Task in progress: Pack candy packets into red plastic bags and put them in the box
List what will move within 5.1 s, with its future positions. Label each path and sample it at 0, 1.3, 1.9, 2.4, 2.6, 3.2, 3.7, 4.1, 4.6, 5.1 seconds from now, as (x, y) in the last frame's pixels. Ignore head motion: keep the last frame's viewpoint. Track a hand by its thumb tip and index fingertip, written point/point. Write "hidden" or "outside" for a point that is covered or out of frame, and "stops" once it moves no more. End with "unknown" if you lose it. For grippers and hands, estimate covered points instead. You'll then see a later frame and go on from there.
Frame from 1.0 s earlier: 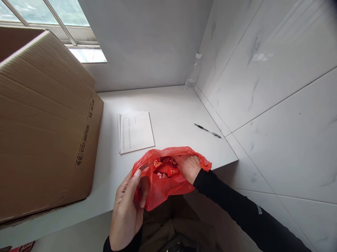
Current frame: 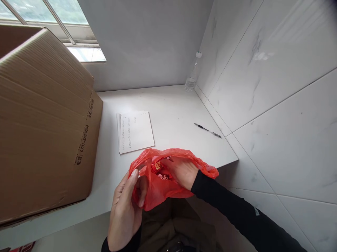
left hand: (140, 170)/(141, 190) (141, 170)/(139, 194) (136, 172)/(136, 195) (135, 174)/(134, 197) (135, 174)/(132, 199) (134, 174)/(132, 199) (135, 173)/(134, 199) (136, 173)/(133, 199) (135, 172)/(133, 197) (134, 173)/(135, 195)
right hand: (164, 170)/(163, 166) (163, 182)/(163, 175) (168, 172)/(161, 165) (174, 175)/(166, 170) (169, 177)/(164, 173) (168, 178)/(163, 172) (165, 175)/(158, 162) (165, 171)/(158, 158) (167, 168)/(164, 160) (172, 169)/(166, 166)

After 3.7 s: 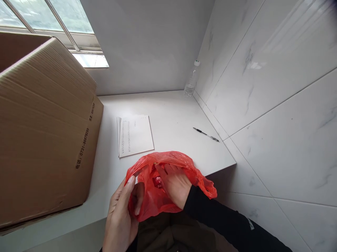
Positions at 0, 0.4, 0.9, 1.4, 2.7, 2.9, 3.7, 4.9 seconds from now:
left hand: (136, 176)/(134, 203) (137, 176)/(134, 202) (136, 175)/(133, 200) (135, 176)/(136, 198) (138, 176)/(141, 194) (139, 176)/(141, 195) (141, 175)/(140, 196) (142, 175)/(140, 198)
right hand: (164, 179)/(158, 166) (164, 175)/(158, 162) (167, 172)/(163, 163) (171, 173)/(166, 170) (181, 173)/(173, 170) (178, 171)/(169, 164) (166, 185)/(158, 170) (166, 181)/(160, 168)

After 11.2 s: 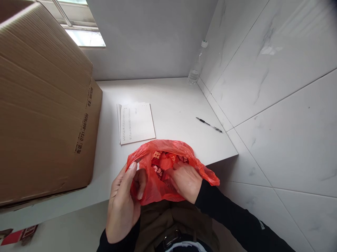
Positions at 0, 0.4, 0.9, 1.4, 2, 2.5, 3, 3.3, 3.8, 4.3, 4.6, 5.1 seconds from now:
right hand: (172, 175)/(169, 173) (166, 172)/(159, 159) (162, 176)/(154, 167) (171, 176)/(167, 172) (173, 169)/(170, 157) (181, 168)/(176, 162) (176, 166)/(169, 155) (179, 162)/(173, 150) (180, 159)/(173, 152) unknown

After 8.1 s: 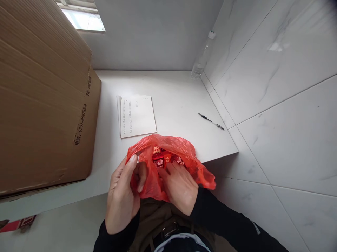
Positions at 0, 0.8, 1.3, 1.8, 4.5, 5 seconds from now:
red plastic bag of candy packets: (164, 167) (166, 166) (165, 166) (165, 166) (195, 184) (183, 176)
left hand: (138, 155)/(136, 180) (137, 155)/(137, 179) (139, 156)/(138, 180) (139, 156)/(138, 179) (199, 188)/(199, 187) (190, 173)/(186, 184)
right hand: (165, 176)/(159, 167) (177, 167)/(176, 164) (174, 172)/(170, 164) (176, 171)/(173, 165) (203, 213)/(194, 177) (198, 194)/(199, 197)

